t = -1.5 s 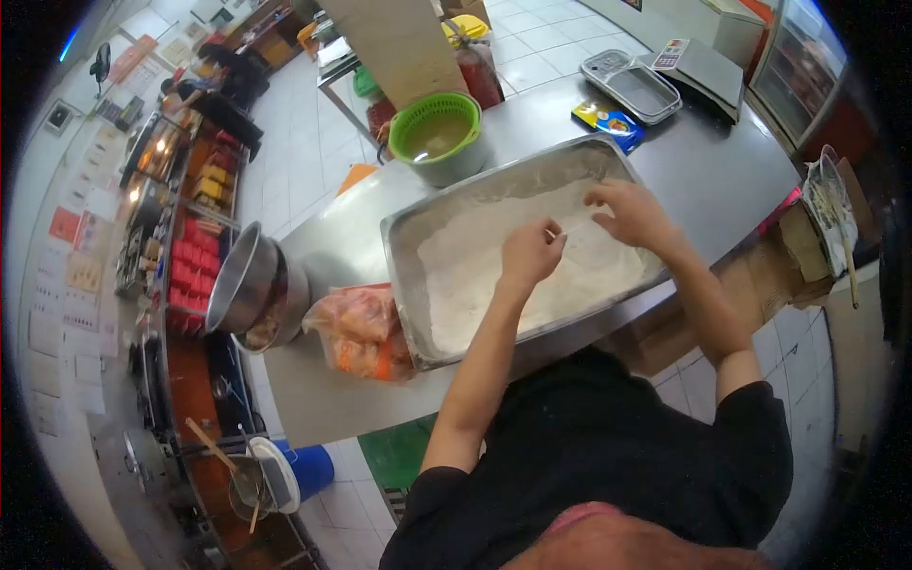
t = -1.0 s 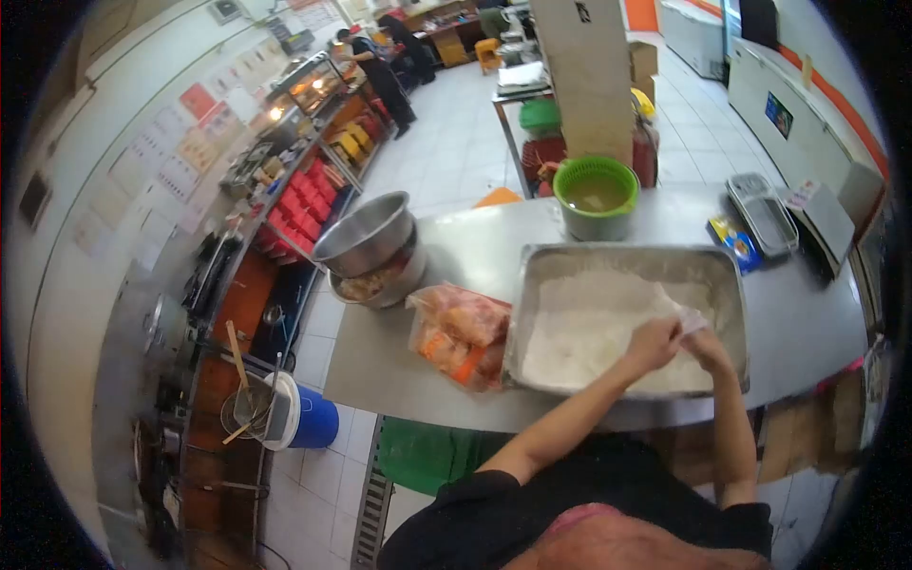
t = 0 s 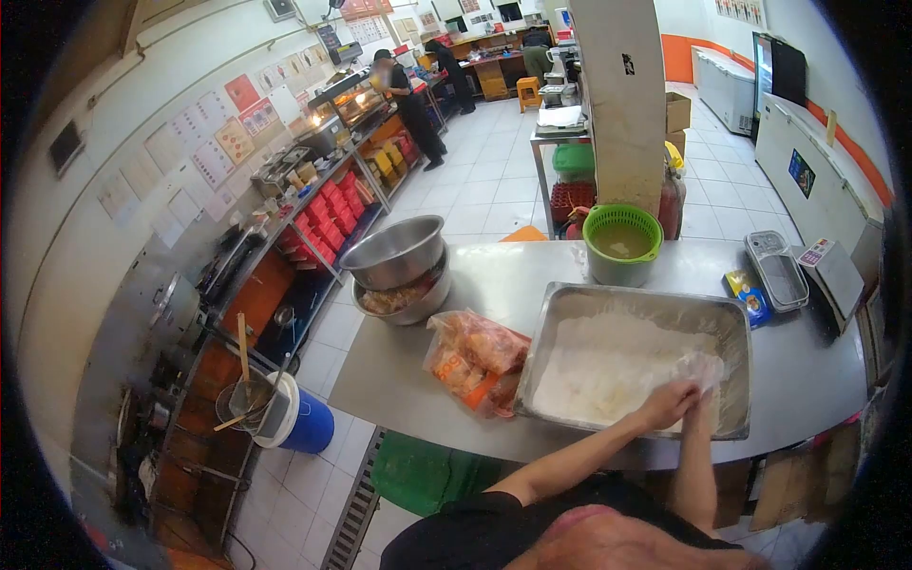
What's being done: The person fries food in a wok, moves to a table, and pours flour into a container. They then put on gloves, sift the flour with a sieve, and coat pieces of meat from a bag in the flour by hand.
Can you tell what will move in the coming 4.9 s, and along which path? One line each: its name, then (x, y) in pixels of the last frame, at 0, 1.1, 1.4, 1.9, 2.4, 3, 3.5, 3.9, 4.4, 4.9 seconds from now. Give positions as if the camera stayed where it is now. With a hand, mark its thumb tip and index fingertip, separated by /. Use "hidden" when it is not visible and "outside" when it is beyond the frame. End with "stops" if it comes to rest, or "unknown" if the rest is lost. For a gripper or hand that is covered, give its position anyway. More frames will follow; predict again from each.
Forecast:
left hand: (694, 395)/(693, 392) (643, 377)/(634, 373) (611, 357)/(605, 352) (601, 368)/(610, 361) (615, 354)/(614, 344) (610, 340)/(608, 322) (569, 323)/(594, 302) (605, 330)/(629, 318) (609, 332)/(617, 333) (617, 318)/(632, 316)
right hand: (713, 363)/(697, 352) (662, 390)/(674, 375) (658, 375)/(658, 376) (618, 378)/(620, 383) (617, 393)/(611, 396) (604, 396)/(604, 402) (608, 394)/(610, 405) (622, 335)/(634, 318) (621, 351)/(621, 345) (621, 358)/(623, 342)

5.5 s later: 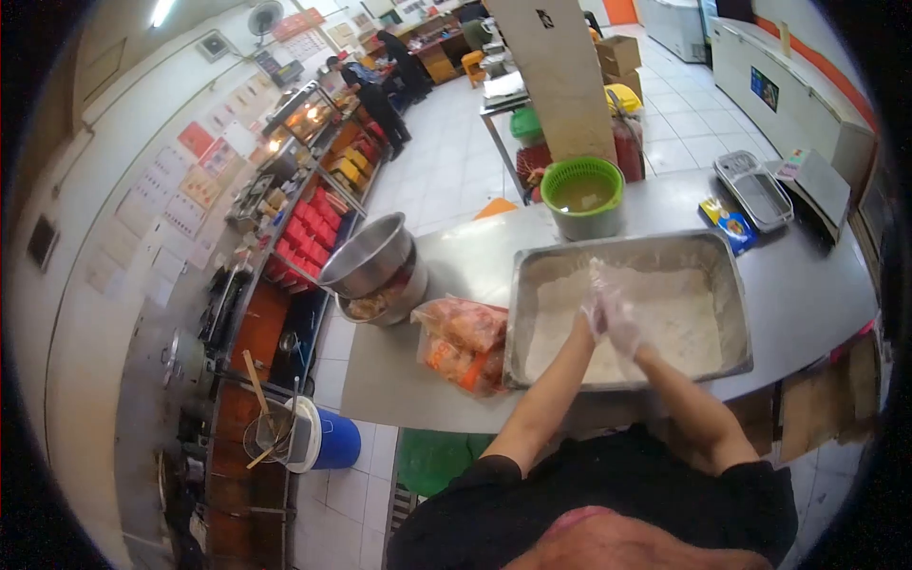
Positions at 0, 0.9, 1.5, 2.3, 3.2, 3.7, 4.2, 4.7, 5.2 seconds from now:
round mesh sieve with red handle: hidden hidden hidden hidden hidden hidden hidden (622, 423) (561, 386)
left hand: (600, 284)/(611, 283) (629, 322)/(619, 266) (620, 358)/(638, 327) (616, 375)/(639, 340) (532, 270)/(561, 241) (554, 264)/(592, 244) (590, 320)/(590, 302) (617, 349)/(611, 332) (619, 367)/(619, 350)
right hand: (597, 310)/(602, 292) (634, 283)/(635, 269) (606, 288)/(608, 274) (624, 278)/(625, 285) (572, 336)/(578, 359) (620, 262)/(623, 250) (746, 312)/(728, 310) (653, 494)/(641, 493) (573, 420)/(573, 421)

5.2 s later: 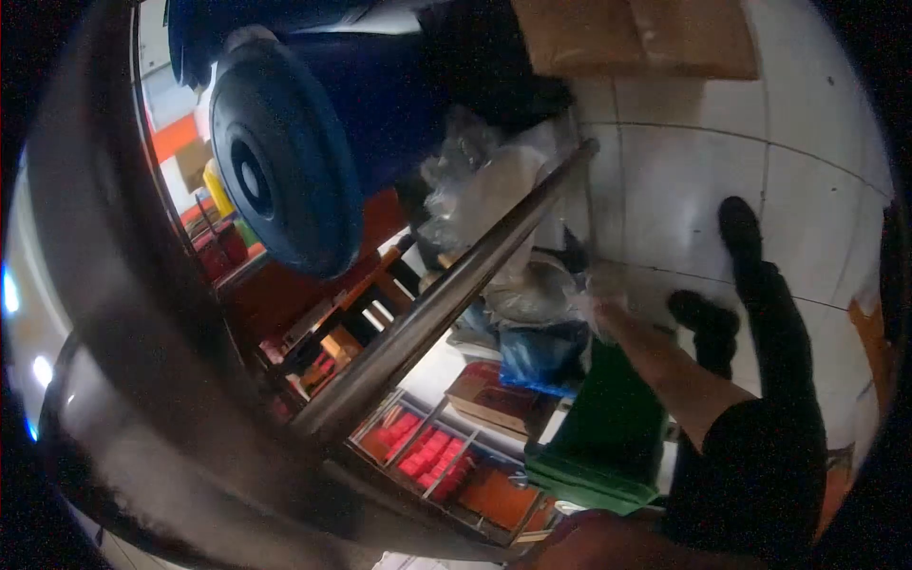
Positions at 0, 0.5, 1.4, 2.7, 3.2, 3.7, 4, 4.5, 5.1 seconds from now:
round mesh sieve with red handle: (530, 291) (621, 349) hidden (40, 315) (44, 311) (40, 283) (50, 266) (46, 268) (137, 329)
left hand: (292, 515)/(277, 497) (301, 529)/(292, 508) (178, 334)/(155, 316) (312, 522)/(302, 499) (253, 434)/(228, 401) (188, 361)/(163, 327) (266, 411)/(251, 396) (206, 421)/(171, 375) (290, 533)/(288, 507)
right hand: (581, 293)/(586, 287) (678, 345)/(664, 333) unknown

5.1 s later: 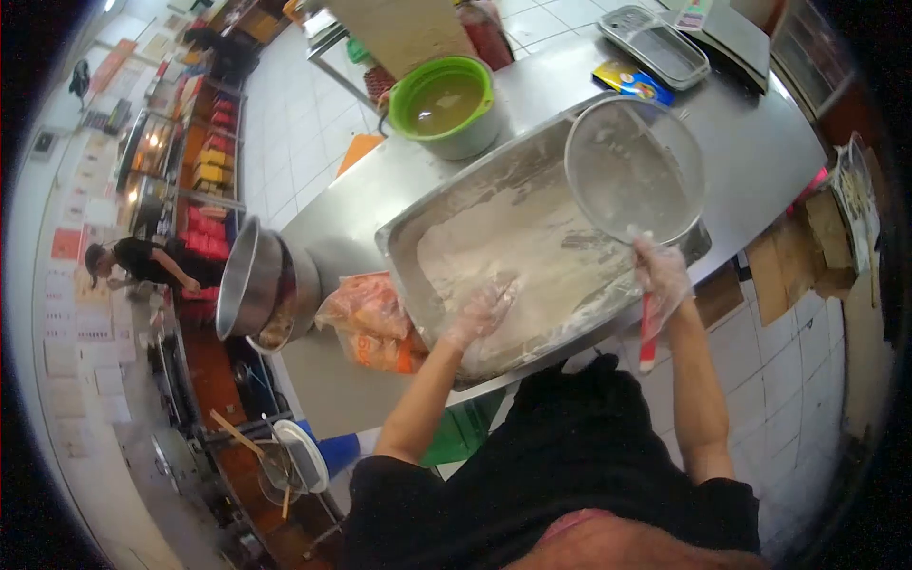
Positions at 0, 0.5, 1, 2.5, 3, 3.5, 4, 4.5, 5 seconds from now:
round mesh sieve with red handle: (634, 171) (605, 166) (613, 174) stops
left hand: (515, 299)/(514, 280) (468, 267)/(467, 247) (442, 263)/(433, 244) (426, 261)/(424, 242) (417, 258)/(417, 240) (418, 267)/(409, 247) (400, 268)/(411, 248) (406, 263)/(420, 244) (418, 266)/(420, 245)
right hand: (637, 248)/(634, 235) (591, 233)/(598, 201) (458, 282)/(455, 268) (500, 192)/(506, 184) (500, 313)/(499, 302) (491, 305)/(492, 301) (486, 259)/(475, 276) (590, 126)/(580, 148) (490, 222)/(485, 209)

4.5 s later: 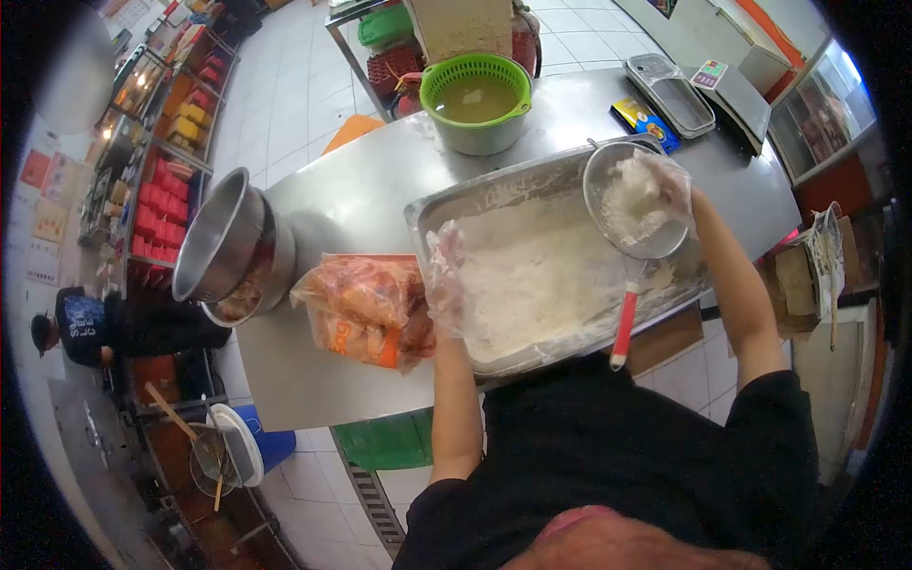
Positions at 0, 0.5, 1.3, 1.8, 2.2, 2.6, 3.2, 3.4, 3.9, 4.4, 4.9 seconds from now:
left hand: (433, 244)/(443, 228) (443, 250)/(443, 230) (460, 251)/(458, 232) (449, 249)/(444, 224) (435, 255)/(440, 231) (429, 257)/(448, 233) (428, 252)/(450, 230) (430, 250)/(444, 231) (431, 245)/(439, 229) (434, 248)/(444, 231) (438, 242)/(448, 226)
right hand: (641, 153)/(624, 169) (504, 223)/(499, 209) (493, 297)/(493, 283) (550, 300)/(544, 286) (488, 303)/(493, 297) (505, 319)/(496, 286) (631, 147)/(625, 163) (578, 155)/(583, 163) (548, 227)/(553, 216) (480, 242)/(482, 233) (490, 326)/(490, 320)

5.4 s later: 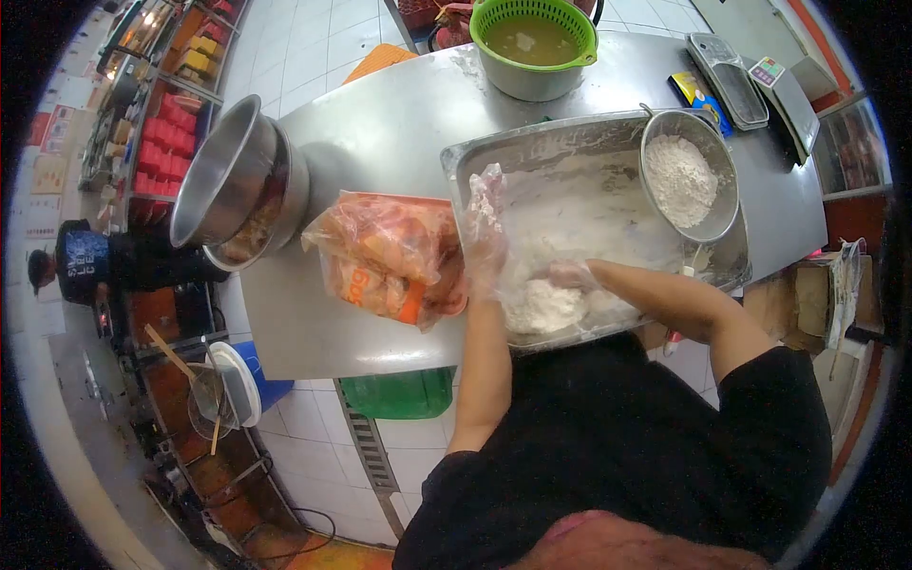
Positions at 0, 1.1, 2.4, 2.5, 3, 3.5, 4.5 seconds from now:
left hand: (479, 193)/(482, 172) (498, 209)/(484, 176) (474, 198)/(496, 181) (474, 200)/(496, 181) (470, 192)/(488, 175) (461, 197)/(490, 175) (467, 201)/(494, 179)
right hand: (526, 273)/(523, 271) (519, 280)/(518, 275) (722, 130)/(705, 134) (708, 147)/(707, 151) (623, 264)/(612, 254) (529, 292)/(523, 278) (706, 167)/(695, 146)

